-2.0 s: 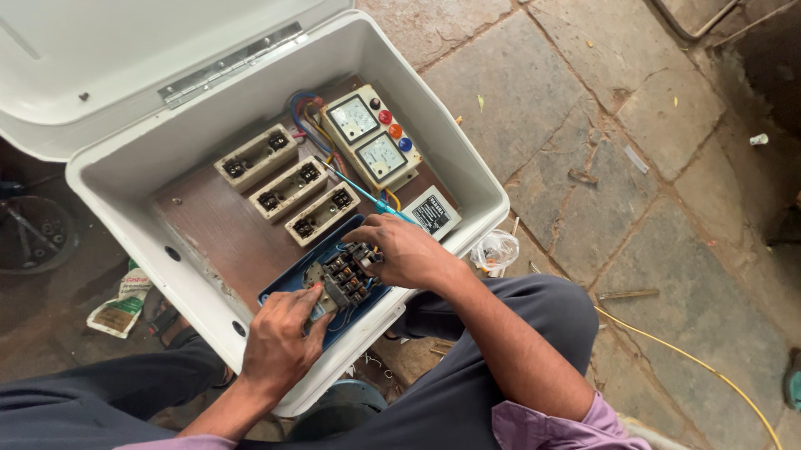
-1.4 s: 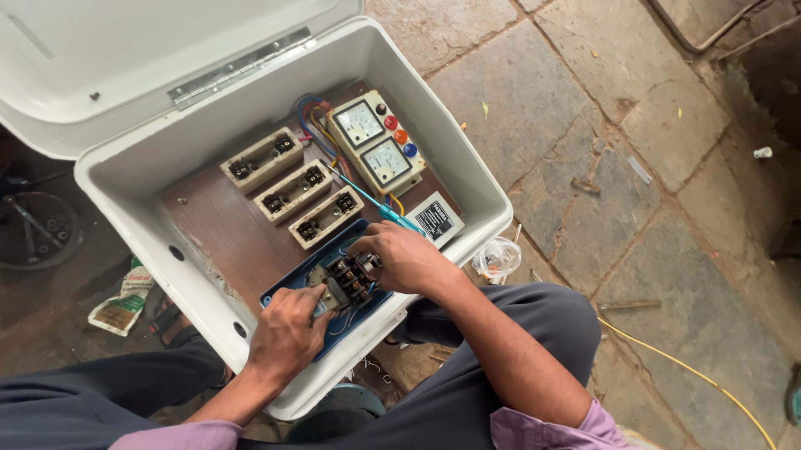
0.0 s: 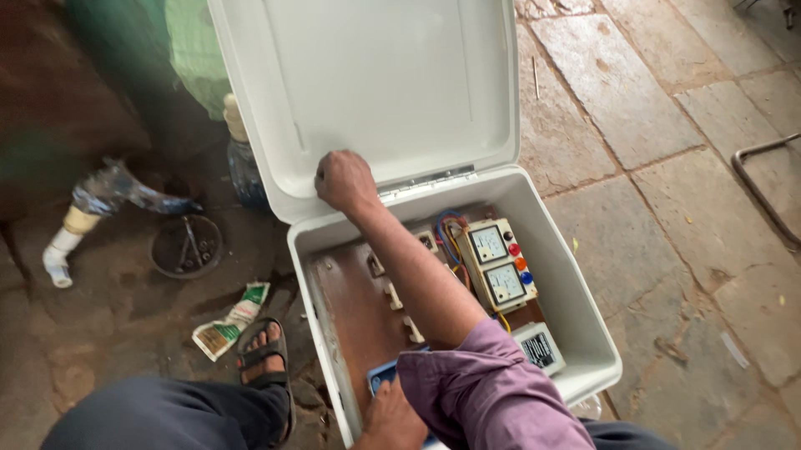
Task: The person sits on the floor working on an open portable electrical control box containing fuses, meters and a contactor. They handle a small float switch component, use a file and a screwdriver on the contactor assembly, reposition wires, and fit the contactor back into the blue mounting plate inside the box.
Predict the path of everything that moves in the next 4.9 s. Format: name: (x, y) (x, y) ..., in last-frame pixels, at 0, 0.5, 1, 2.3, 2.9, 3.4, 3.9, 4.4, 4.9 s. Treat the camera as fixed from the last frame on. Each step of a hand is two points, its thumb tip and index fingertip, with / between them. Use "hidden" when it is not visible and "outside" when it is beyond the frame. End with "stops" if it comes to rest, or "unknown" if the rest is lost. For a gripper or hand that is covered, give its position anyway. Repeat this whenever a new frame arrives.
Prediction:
blue-handled screwdriver: (493, 323) (493, 323) (493, 323) (487, 317) (558, 351) (522, 411) (513, 420) stops
black and grey contactor assembly: (433, 390) (435, 406) (444, 415) (474, 402) (470, 412) (461, 404) stops
left hand: (436, 394)/(432, 377) (395, 402)/(422, 385) (406, 408)/(418, 386) (432, 406)/(429, 397) (428, 403)/(429, 398) (428, 404)/(427, 397) (431, 404)/(427, 400) (427, 400)/(427, 398) (427, 399)/(426, 399)
right hand: (317, 176)/(318, 174) (444, 407)/(442, 395) (437, 411)/(435, 404) (492, 338)/(509, 322) (568, 367)/(606, 337) (521, 408)/(572, 389) (516, 419)/(561, 409) (505, 422)/(546, 415) (507, 425)/(549, 421)

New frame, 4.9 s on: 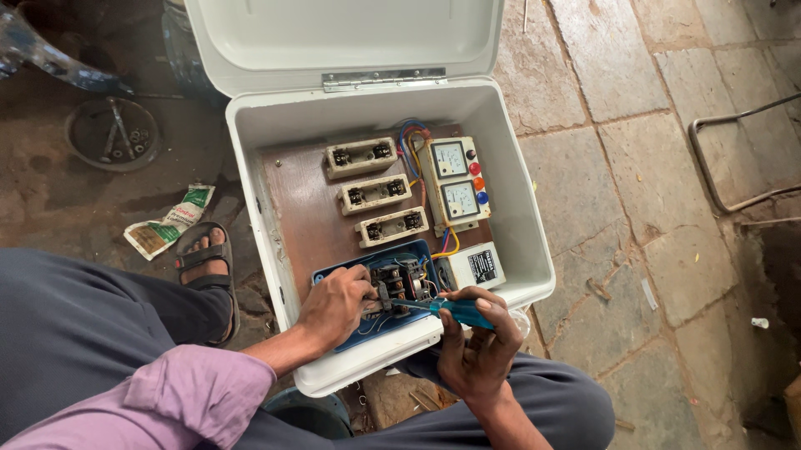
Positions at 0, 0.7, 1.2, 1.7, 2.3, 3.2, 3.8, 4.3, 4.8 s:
blue-handled screwdriver: (444, 307) (430, 304) (423, 306) (415, 305) (415, 313) (411, 312) (410, 311) (412, 318) (512, 273)
black and grey contactor assembly: (396, 286) (392, 285) (391, 288) (389, 289) (420, 293) (420, 293) (420, 293) (399, 298) (407, 287)
left hand: (370, 300)/(369, 300) (365, 301)/(369, 297) (370, 307)/(369, 292) (369, 316)/(367, 287) (400, 317)/(410, 301) (392, 318)/(403, 302) (389, 318)/(396, 305) (376, 318)/(385, 278) (381, 311)/(374, 279)
right hand: (441, 314)/(480, 303) (450, 316)/(467, 288) (427, 321)/(446, 284) (425, 323)/(427, 290) (428, 338)/(433, 300) (409, 336)/(425, 286) (420, 333)/(414, 292) (409, 322)/(416, 296) (536, 278)/(564, 253)

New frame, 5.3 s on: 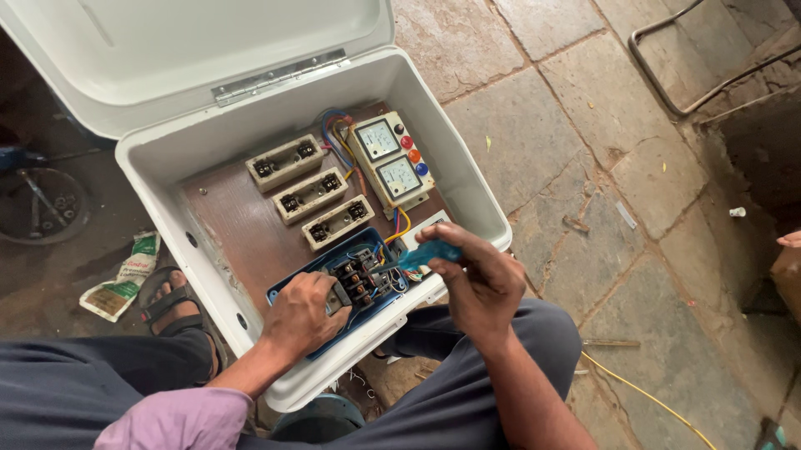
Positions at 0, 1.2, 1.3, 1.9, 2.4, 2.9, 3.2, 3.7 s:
blue-handled screwdriver: (416, 257) (362, 288) (361, 288) (347, 305) (414, 285) (431, 255) (428, 256) (424, 251)
left hand: (349, 308)/(331, 280) (346, 306)/(356, 286) (346, 306)/(356, 287) (339, 311)/(351, 298) (352, 307)/(331, 282) stops
right hand: (429, 260)/(438, 228) (364, 295)/(369, 264) (362, 300)/(367, 266) (351, 329)/(352, 307) (454, 275)/(464, 250) (458, 248)/(467, 226) (454, 246)/(462, 226) (467, 240)/(457, 223)

